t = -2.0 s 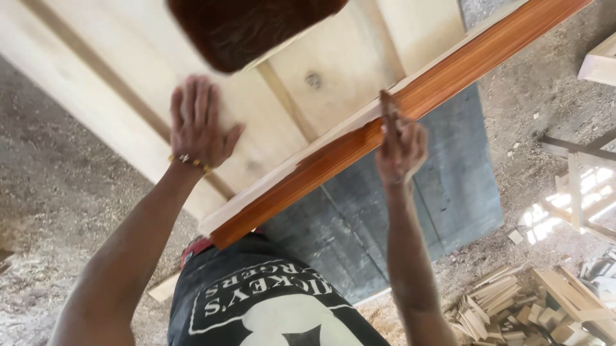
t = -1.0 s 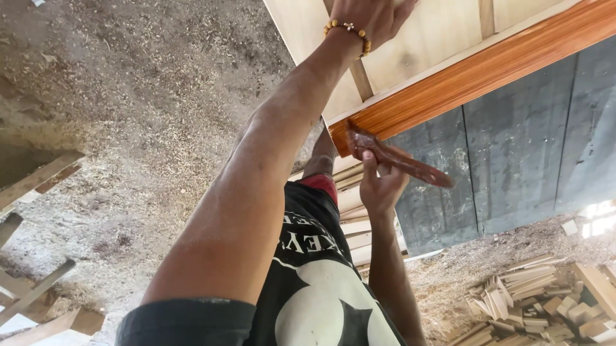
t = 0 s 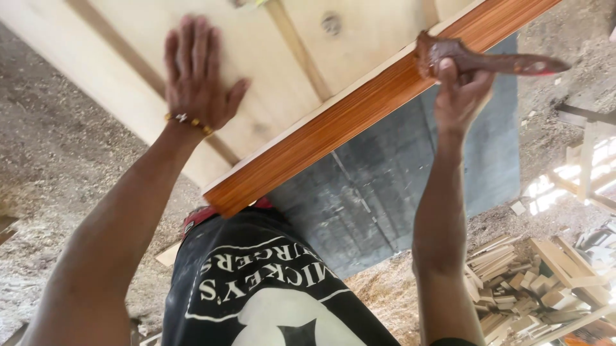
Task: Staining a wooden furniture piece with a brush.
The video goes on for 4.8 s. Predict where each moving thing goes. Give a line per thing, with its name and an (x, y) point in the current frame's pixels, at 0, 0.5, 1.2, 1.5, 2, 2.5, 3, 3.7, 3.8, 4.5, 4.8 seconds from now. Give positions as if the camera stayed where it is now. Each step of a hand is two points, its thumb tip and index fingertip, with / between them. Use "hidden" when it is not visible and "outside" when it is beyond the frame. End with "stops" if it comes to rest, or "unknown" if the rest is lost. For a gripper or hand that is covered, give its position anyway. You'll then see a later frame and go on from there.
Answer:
stain-covered paintbrush with red-tipped handle: (476, 61) outside (398, 91) (218, 211) (307, 158) (297, 7) (72, 97) (135, 70) (120, 76) (106, 86) (175, 58)
left hand: (246, 77)/(212, 28) (257, 94)/(233, 48) (213, 64)/(171, 10) (189, 39)/(158, 1) (158, 55)/outside (126, 51)/outside (133, 26)/outside (107, 16)/outside (106, 15)/outside (98, 16)/outside (86, 10)/outside
right hand: (453, 59)/(477, 56) outside (390, 98)/(389, 94) (213, 198)/(220, 199) (317, 159)/(314, 149) (294, 35)/(301, 23) (63, 123)/(73, 113) (127, 103)/(139, 96) (115, 101)/(127, 102) (99, 113)/(112, 104) (169, 84)/(183, 77)

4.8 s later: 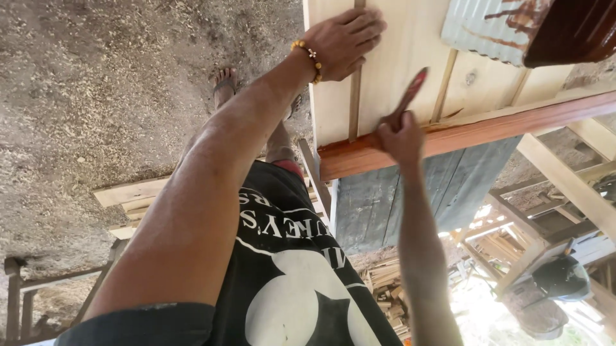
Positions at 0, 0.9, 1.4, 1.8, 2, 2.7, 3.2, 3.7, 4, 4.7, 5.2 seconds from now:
stain-covered paintbrush with red-tipped handle: (399, 111) (489, 107) (475, 99) (454, 93) (461, 94) (350, 88) (480, 88) (444, 100) (549, 74) (571, 88) (532, 75)
left hand: (365, 65)/(379, 34) (364, 57)/(377, 31) (368, 48)/(384, 20) (367, 42)/(385, 15) (362, 38)/(379, 10) (348, 37)/(363, 7) (353, 34)/(365, 4) (361, 41)/(375, 13) (359, 42)/(373, 15) (365, 40)/(378, 13) (358, 43)/(371, 16)
right hand: (385, 125)/(396, 124) (472, 114)/(481, 115) (446, 114)/(454, 114) (449, 110)/(464, 110) (448, 107)/(461, 108) (346, 109)/(356, 105) (460, 97)/(472, 93) (453, 108)/(458, 106) (531, 84)/(541, 80) (555, 102)/(553, 100) (526, 91)/(530, 89)

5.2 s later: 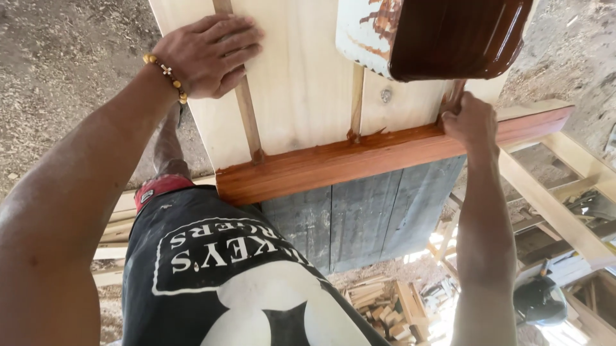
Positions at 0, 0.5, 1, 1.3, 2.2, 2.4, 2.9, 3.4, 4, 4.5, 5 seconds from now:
stain-covered paintbrush with red-tipped handle: (454, 99) (457, 98) (509, 90) (454, 104) (572, 58) outside (574, 61) outside (576, 89) (579, 77) outside
left hand: (244, 78)/(257, 49) (240, 79)/(252, 51) (222, 81)/(232, 50) (221, 81)/(232, 49) (275, 62)/(233, 12) (274, 59)/(226, 3) (276, 68)/(235, 9) (280, 79)/(252, 23) (286, 66)/(251, 9) (295, 62)/outside (277, 31)/outside
right hand: (449, 117)/(454, 114) (451, 113)/(456, 103) (489, 101)/(495, 98) (460, 114)/(468, 113) (545, 78)/(556, 72) (601, 74)/(612, 67) (559, 88)/(576, 86) outside (559, 102)/(565, 100) (565, 93)/(577, 99) (586, 99)/(606, 98)

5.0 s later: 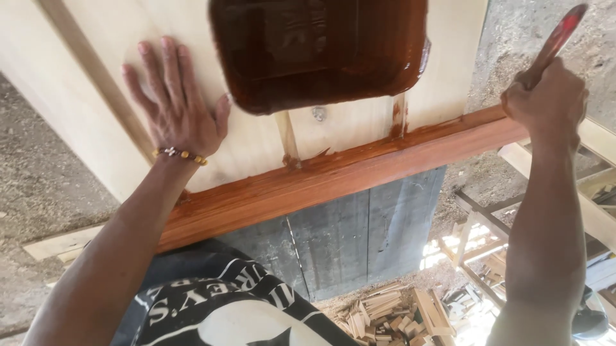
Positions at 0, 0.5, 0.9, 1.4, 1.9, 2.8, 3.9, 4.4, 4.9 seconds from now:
stain-covered paintbrush with red-tipped handle: (539, 65) (325, 131) (210, 201) (429, 288) (452, 229) (403, 292) (395, 343) outside outside
left hand: (224, 93)/(177, 48) (228, 76)/(183, 27) (199, 103)/(205, 73) (176, 203)/(178, 187) (155, 221)/(155, 204) (323, 243)/(346, 197) (304, 138)/(319, 108) outside outside
right hand: (513, 91)/(529, 86) (333, 147)/(341, 140) (224, 218)/(232, 204) (414, 281)/(423, 277) (442, 226)/(446, 226) (407, 293)/(410, 290) outside/(397, 338) outside outside

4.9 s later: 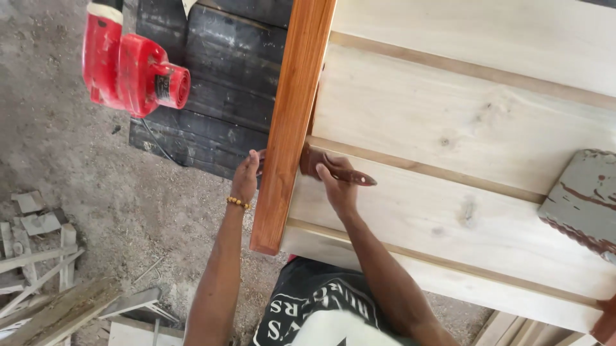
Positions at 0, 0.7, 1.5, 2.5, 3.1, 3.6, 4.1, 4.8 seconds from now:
stain-covered paintbrush with red-tipped handle: (332, 169) (320, 209) (326, 241) (326, 231) (339, 145) (319, 217) (324, 187) (328, 193)
left hand: (252, 152)/(268, 151) (251, 165)/(268, 161) (247, 191)/(266, 184) (247, 196)/(266, 188) (243, 198)/(262, 187) (247, 196)/(264, 185) (246, 205)/(267, 199) (255, 149)/(277, 148)
right hand: (325, 156)/(331, 154) (311, 203)/(318, 198) (317, 238)/(320, 233) (317, 228)/(322, 225) (324, 147)/(323, 145) (312, 213)/(316, 207) (317, 185)/(319, 182) (321, 187)/(325, 185)

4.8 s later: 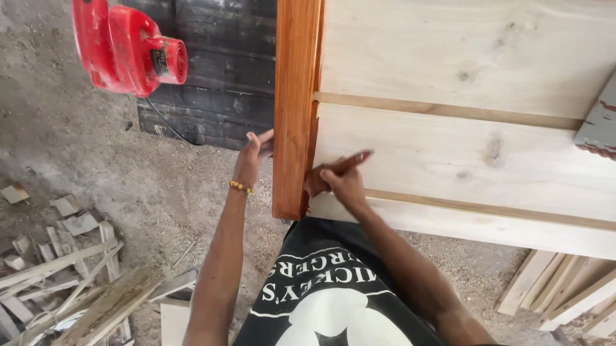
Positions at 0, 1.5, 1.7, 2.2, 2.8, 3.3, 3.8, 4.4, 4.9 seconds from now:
stain-covered paintbrush with red-tipped handle: (334, 171) outside outside outside outside outside outside outside outside
left hand: (248, 136)/(274, 131) outside outside outside outside outside outside outside outside
right hand: (326, 166)/(331, 163) outside outside outside outside outside outside outside outside

